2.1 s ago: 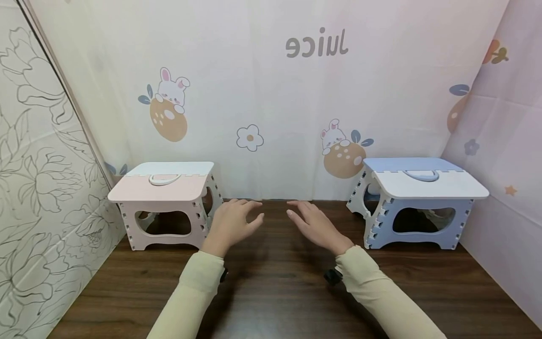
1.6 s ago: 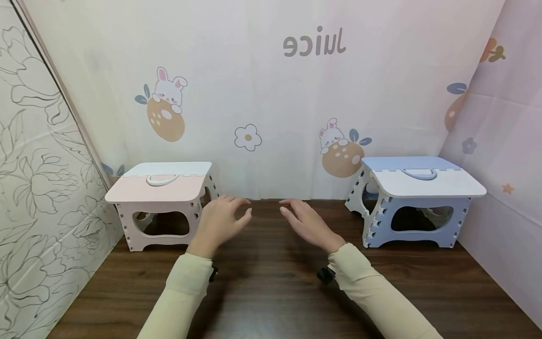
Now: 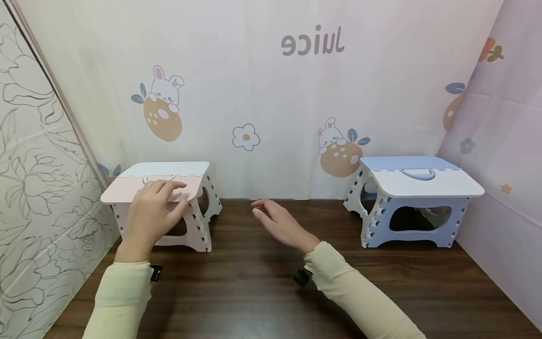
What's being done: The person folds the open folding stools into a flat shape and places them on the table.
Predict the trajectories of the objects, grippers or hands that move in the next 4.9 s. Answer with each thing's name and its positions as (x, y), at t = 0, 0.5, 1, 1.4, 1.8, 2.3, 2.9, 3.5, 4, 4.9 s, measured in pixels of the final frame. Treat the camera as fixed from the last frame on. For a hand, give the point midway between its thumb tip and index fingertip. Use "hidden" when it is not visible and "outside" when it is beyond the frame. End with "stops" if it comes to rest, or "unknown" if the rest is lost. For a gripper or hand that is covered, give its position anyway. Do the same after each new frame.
left hand: (189, 192) (174, 191) (157, 192) (144, 191) (129, 189) (111, 193) (116, 194) (121, 193) stops
right hand: (259, 209) (245, 207) (232, 207) (222, 206) (211, 205) (207, 205) (203, 199) stops

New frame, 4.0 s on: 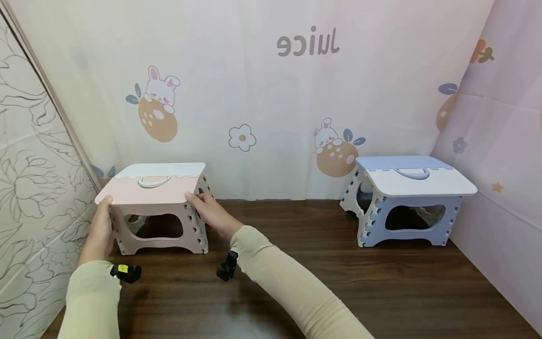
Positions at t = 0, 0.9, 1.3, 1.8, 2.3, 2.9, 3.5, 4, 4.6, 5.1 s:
pink and white folding stool: (155, 204) (157, 205) (164, 204) (171, 204) (180, 204) (190, 204) (195, 204) (200, 203) (210, 203) (217, 203)
left hand: (117, 193) (119, 193) (127, 193) (134, 194) (143, 193) (155, 195) (161, 194) (166, 192) (176, 192) (185, 191)
right hand: (196, 197) (199, 196) (207, 194) (214, 195) (223, 195) (234, 194) (239, 194) (244, 195) (254, 195) (263, 193)

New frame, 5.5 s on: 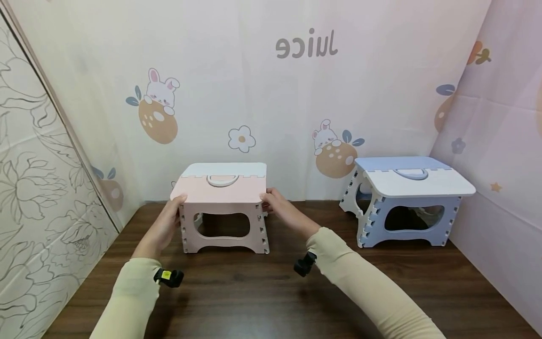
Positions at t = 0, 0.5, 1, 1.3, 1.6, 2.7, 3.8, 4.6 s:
pink and white folding stool: (223, 203) (229, 203) (237, 203) (241, 203) (245, 204) (260, 204) (272, 205) (273, 206)
left hand: (190, 191) (197, 191) (207, 191) (212, 191) (215, 191) (231, 191) (244, 193) (243, 194)
right hand: (268, 194) (275, 194) (284, 194) (288, 193) (293, 193) (308, 192) (322, 193) (324, 194)

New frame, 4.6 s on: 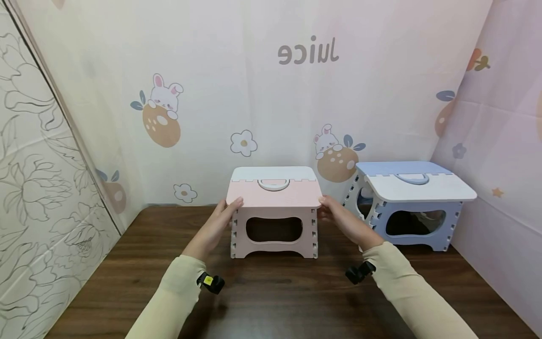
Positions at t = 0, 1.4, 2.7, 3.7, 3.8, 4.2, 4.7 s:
left hand: (244, 197) (250, 225) (251, 236) stops
right hand: (325, 198) (323, 226) (317, 233) (314, 228) stops

